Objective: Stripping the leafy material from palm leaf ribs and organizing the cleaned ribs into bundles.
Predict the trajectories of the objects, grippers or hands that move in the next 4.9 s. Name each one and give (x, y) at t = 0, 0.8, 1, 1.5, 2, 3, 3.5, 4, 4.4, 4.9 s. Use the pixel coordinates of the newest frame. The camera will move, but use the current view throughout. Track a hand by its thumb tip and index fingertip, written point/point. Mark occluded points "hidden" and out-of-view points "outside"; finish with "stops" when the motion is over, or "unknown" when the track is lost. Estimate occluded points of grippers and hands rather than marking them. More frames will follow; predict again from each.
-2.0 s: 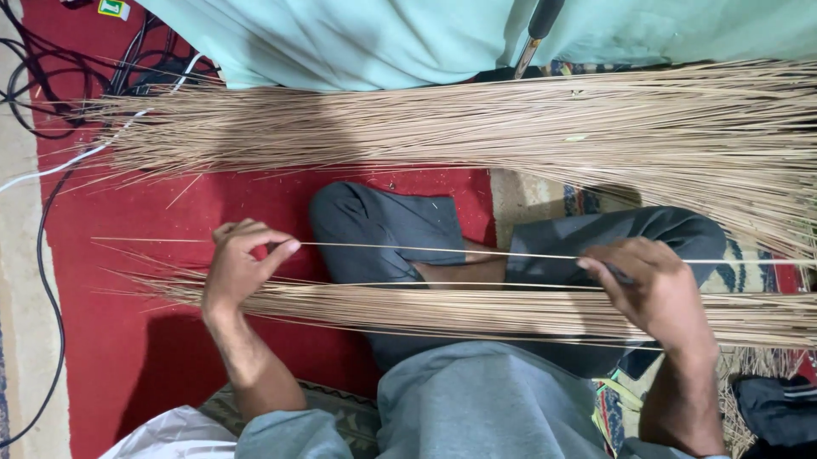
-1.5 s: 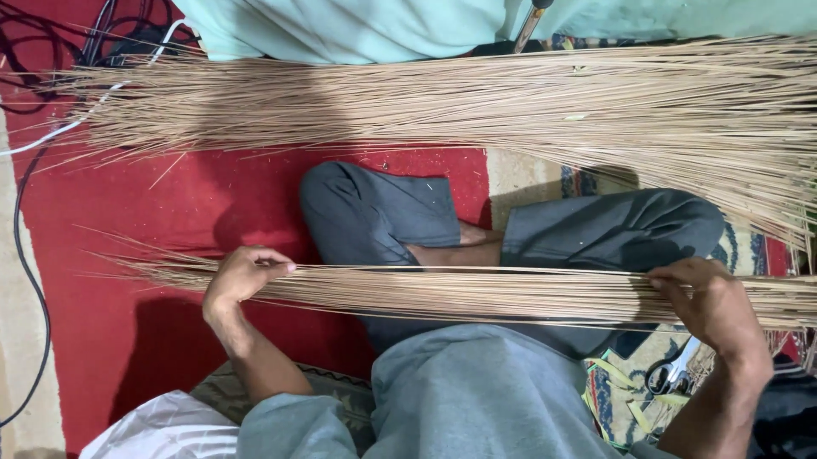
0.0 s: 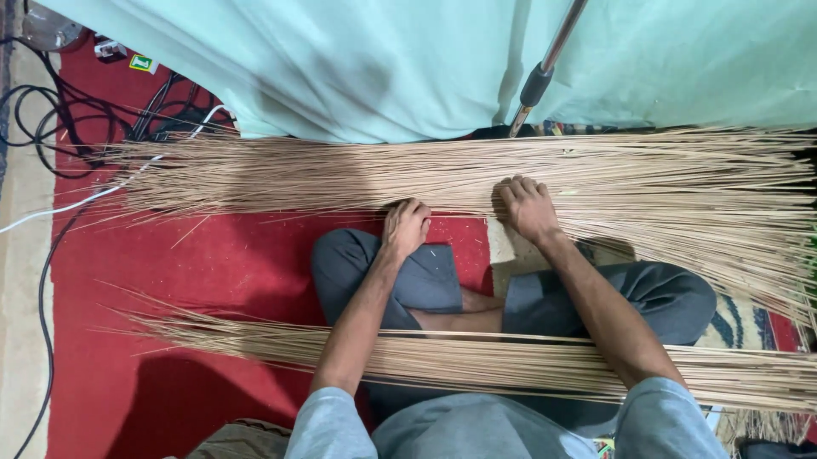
thin tan palm leaf rib: hidden (469, 181) (472, 186) (475, 235) (449, 279) (441, 269) (448, 288) (457, 278) (424, 270) (430, 277)
left hand: (429, 221)/(427, 215) (404, 186)/(396, 161) (333, 193)/(334, 178) (159, 265)/(167, 256) (281, 269)/(278, 253) (360, 264)/(369, 259) (435, 286)/(447, 278) (449, 287)/(449, 266) (379, 271)/(389, 267) (415, 274)/(433, 272)
right hand: (508, 198)/(506, 195) (560, 180)/(544, 174) (612, 182)/(598, 174) (569, 227)/(568, 210) (480, 282)/(472, 284) (535, 271)/(530, 267) (512, 285)/(502, 283) (533, 276)/(525, 275) (587, 266)/(583, 268) (565, 275)/(561, 274)

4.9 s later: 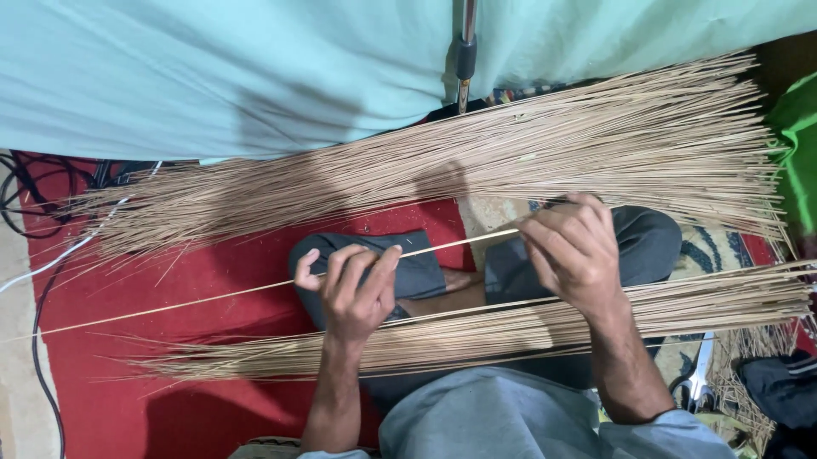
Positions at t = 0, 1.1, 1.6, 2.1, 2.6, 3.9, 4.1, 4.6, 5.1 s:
thin tan palm leaf rib: (398, 256) (433, 254) (465, 261) (517, 266) (508, 254) (484, 310) hidden hidden hidden
left hand: (384, 256)/(401, 251) (388, 260)/(392, 254) (425, 265)/(428, 261) (425, 276)/(432, 274) (330, 283)/(332, 277) (288, 339)/(290, 331) (305, 302)/(304, 295) (410, 227)/(408, 210) (402, 219)/(404, 211)
right hand: (526, 228)/(522, 228) (525, 249)/(519, 242) (490, 263)/(484, 259) (492, 274)/(489, 270) (569, 255)/(568, 249) (613, 296)/(607, 287) (601, 261)/(594, 246) (465, 221)/(463, 209) (479, 209)/(477, 198)

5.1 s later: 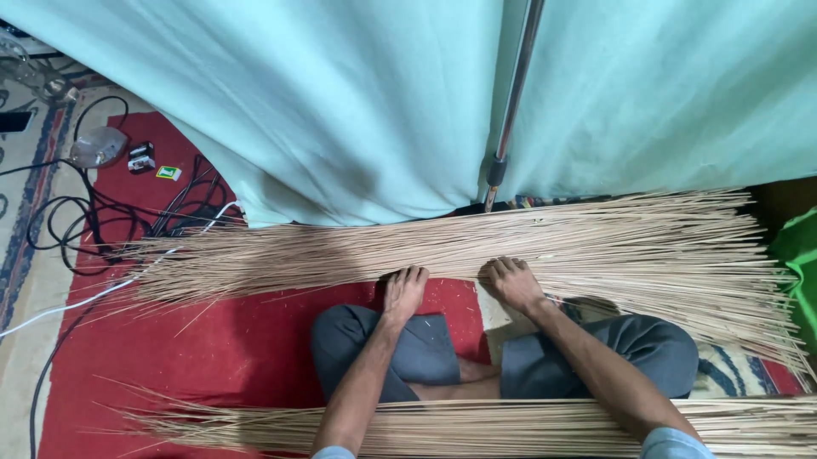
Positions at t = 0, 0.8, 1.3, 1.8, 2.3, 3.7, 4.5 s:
thin tan palm leaf rib: hidden (463, 257) (456, 232) (473, 284) (466, 295) (425, 311) (417, 326)
left hand: (419, 281)/(422, 274) (402, 273)/(403, 269) (286, 279)/(295, 271) (257, 282)/(264, 276) (249, 296)/(264, 286) (302, 318)/(306, 315) (402, 332)/(397, 323)
right hand: (494, 282)/(493, 271) (520, 255)/(513, 255) (679, 216)/(673, 216) (541, 284)/(535, 280) (544, 292)/(544, 292) (530, 310)/(527, 303) (522, 319)/(515, 310)

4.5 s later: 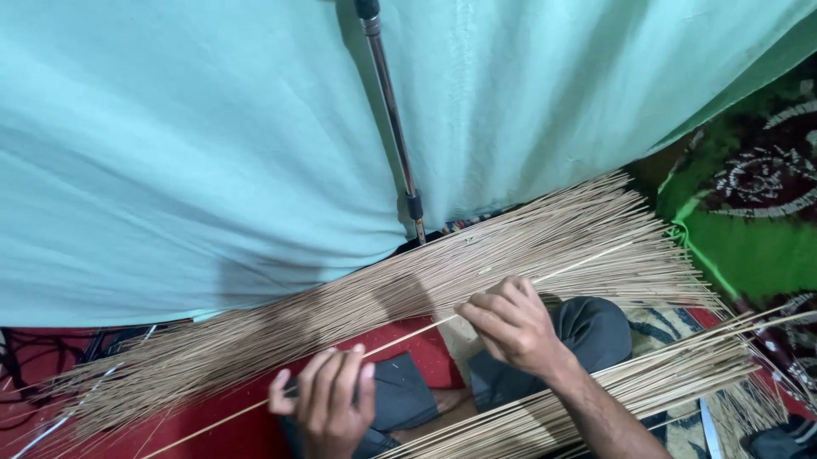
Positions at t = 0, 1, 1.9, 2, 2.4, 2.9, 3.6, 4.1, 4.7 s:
thin tan palm leaf rib: (377, 349) (362, 370) (356, 359) (356, 364) (409, 340) (449, 326) (491, 319) (466, 357) (474, 389)
left hand: (367, 360)/(359, 353) (398, 352)/(403, 344) (370, 355)/(367, 343) (368, 356)/(371, 351) (386, 355)/(381, 343) (394, 351)/(389, 341) (357, 367)/(358, 357) (246, 441)/(249, 435) outside
right hand: (468, 313)/(459, 306) (442, 348)/(432, 332) (489, 316)/(484, 305) (491, 316)/(485, 306) (480, 319)/(473, 310) (467, 326)/(461, 315) (482, 330)/(477, 317) (587, 331)/(580, 325) (653, 347)/(640, 338)

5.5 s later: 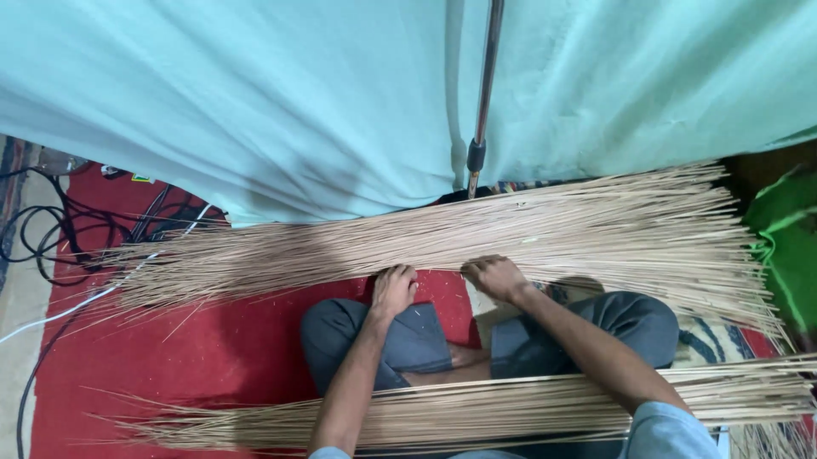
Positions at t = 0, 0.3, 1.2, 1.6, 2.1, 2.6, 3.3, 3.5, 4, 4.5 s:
thin tan palm leaf rib: hidden hidden (463, 243) (464, 254) (399, 314) (400, 309) (416, 304) (414, 317) (404, 308) (400, 308)
left hand: (416, 284)/(414, 279) (413, 276)/(411, 268) (400, 267)/(401, 260) (328, 277)/(345, 264) (414, 302)/(418, 297) (204, 305)/(217, 302) (258, 309)/(269, 304) (347, 308)/(346, 307) (325, 309)/(326, 302) (341, 314)/(351, 312)
right hand: (476, 285)/(471, 267) (478, 271)/(478, 261) (553, 232)/(538, 227) (582, 241)/(572, 236) (466, 318)/(456, 306) (483, 308)/(480, 298) (495, 307)/(488, 298) (470, 319)/(463, 308) (497, 301)/(493, 295) (504, 298)/(500, 291)

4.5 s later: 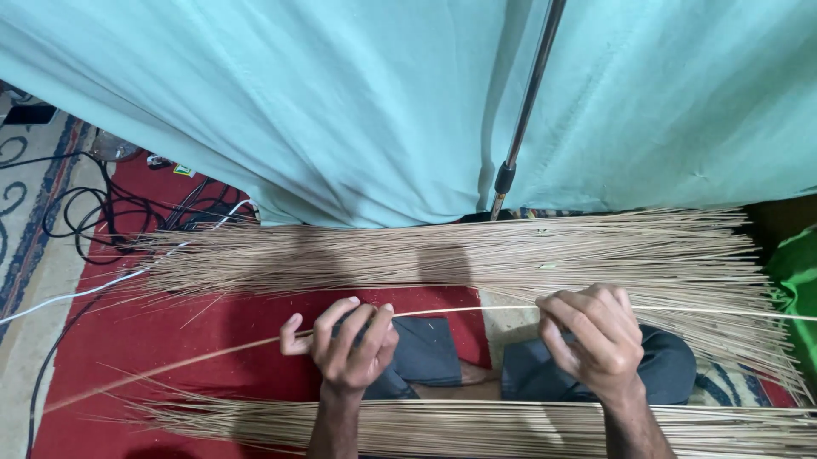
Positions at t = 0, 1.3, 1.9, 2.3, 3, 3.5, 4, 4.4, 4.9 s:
thin tan palm leaf rib: (440, 310) (387, 314) (375, 319) (401, 323) (445, 314) (455, 317) (481, 318) (480, 372) (485, 380)
left hand: (382, 310)/(393, 308) (411, 311)/(411, 303) (415, 315)/(411, 303) (443, 314)/(450, 309) (451, 313)/(451, 305) (453, 313)/(458, 313) (340, 313)/(344, 310) (271, 373)/(268, 368) (270, 391)/(268, 386)
right hand: (543, 311)/(541, 303) (544, 305)/(542, 296) (565, 301)/(562, 294) (517, 326)/(515, 312) (526, 320)/(524, 310) (500, 326)/(497, 315) (590, 339)/(591, 330) (643, 391)/(631, 380) (686, 407)/(676, 397)

